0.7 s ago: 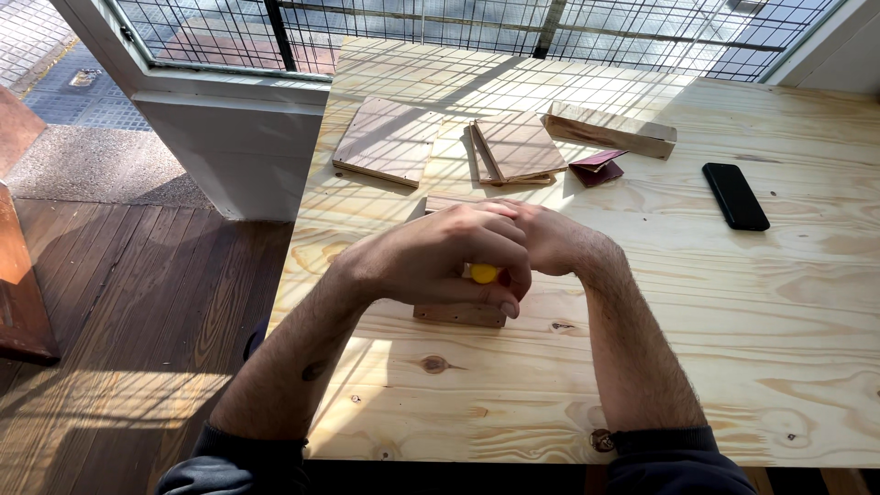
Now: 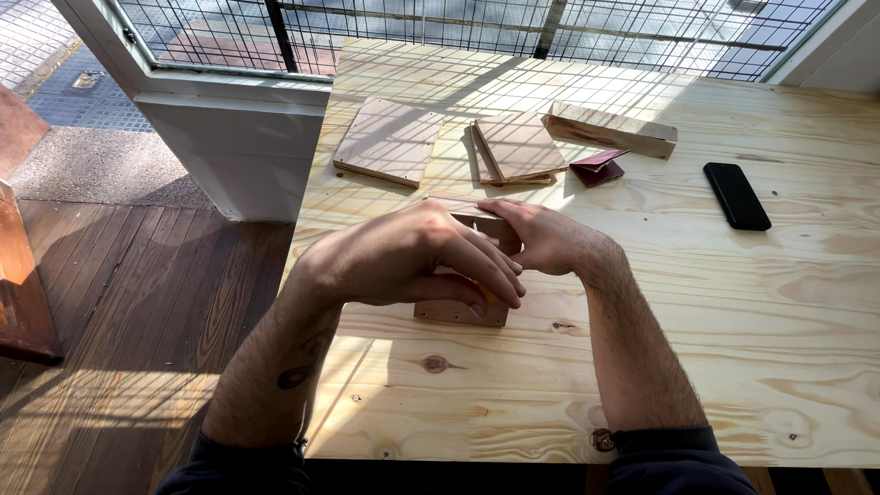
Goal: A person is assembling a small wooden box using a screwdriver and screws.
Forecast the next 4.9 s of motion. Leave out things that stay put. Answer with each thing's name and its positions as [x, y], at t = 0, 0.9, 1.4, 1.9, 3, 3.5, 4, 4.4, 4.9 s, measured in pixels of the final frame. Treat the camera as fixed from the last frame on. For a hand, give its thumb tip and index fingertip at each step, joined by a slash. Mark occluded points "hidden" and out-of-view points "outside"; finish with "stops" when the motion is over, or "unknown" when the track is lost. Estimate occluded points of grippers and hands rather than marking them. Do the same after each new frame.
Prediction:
yellow-handled screwdriver: [485, 286] [485, 283] [481, 281] [489, 283] [478, 249] [484, 280] [480, 282] [486, 276] [476, 280]
left hand: [491, 310]/[524, 311] [498, 300]/[504, 306] [497, 299]/[489, 270] [506, 312]/[503, 299] [481, 295]/[526, 304] [493, 269]/[495, 265] [487, 319]/[501, 298] [496, 299]/[489, 298] [497, 277]/[503, 269]

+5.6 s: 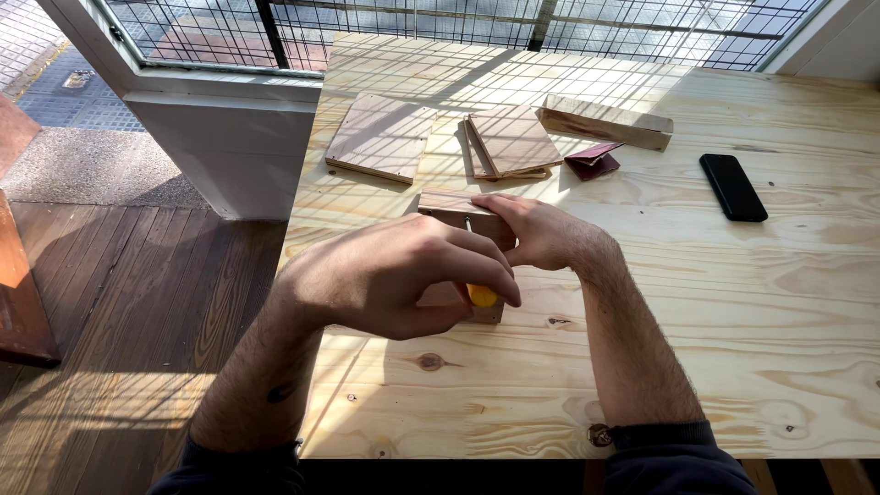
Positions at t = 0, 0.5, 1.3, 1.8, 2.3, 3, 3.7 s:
yellow-handled screwdriver: [480, 289] [478, 294] [463, 286] [465, 291] [449, 268] [453, 252] [423, 203]
small black screw: [467, 219] [469, 218] [468, 218] [466, 221] [518, 230] [578, 241] hidden
left hand: [486, 310]/[506, 305] [488, 319]/[525, 305] [435, 284]/[506, 296] [426, 282]/[502, 296] [470, 289]/[469, 265] [465, 277]/[463, 244] [430, 219]/[433, 215]
right hand: [490, 268]/[471, 200] [494, 269]/[471, 201] [467, 215]/[466, 216] [473, 219]/[471, 220] [471, 220]/[463, 224] [580, 236]/[582, 237] [533, 199]/[536, 197]

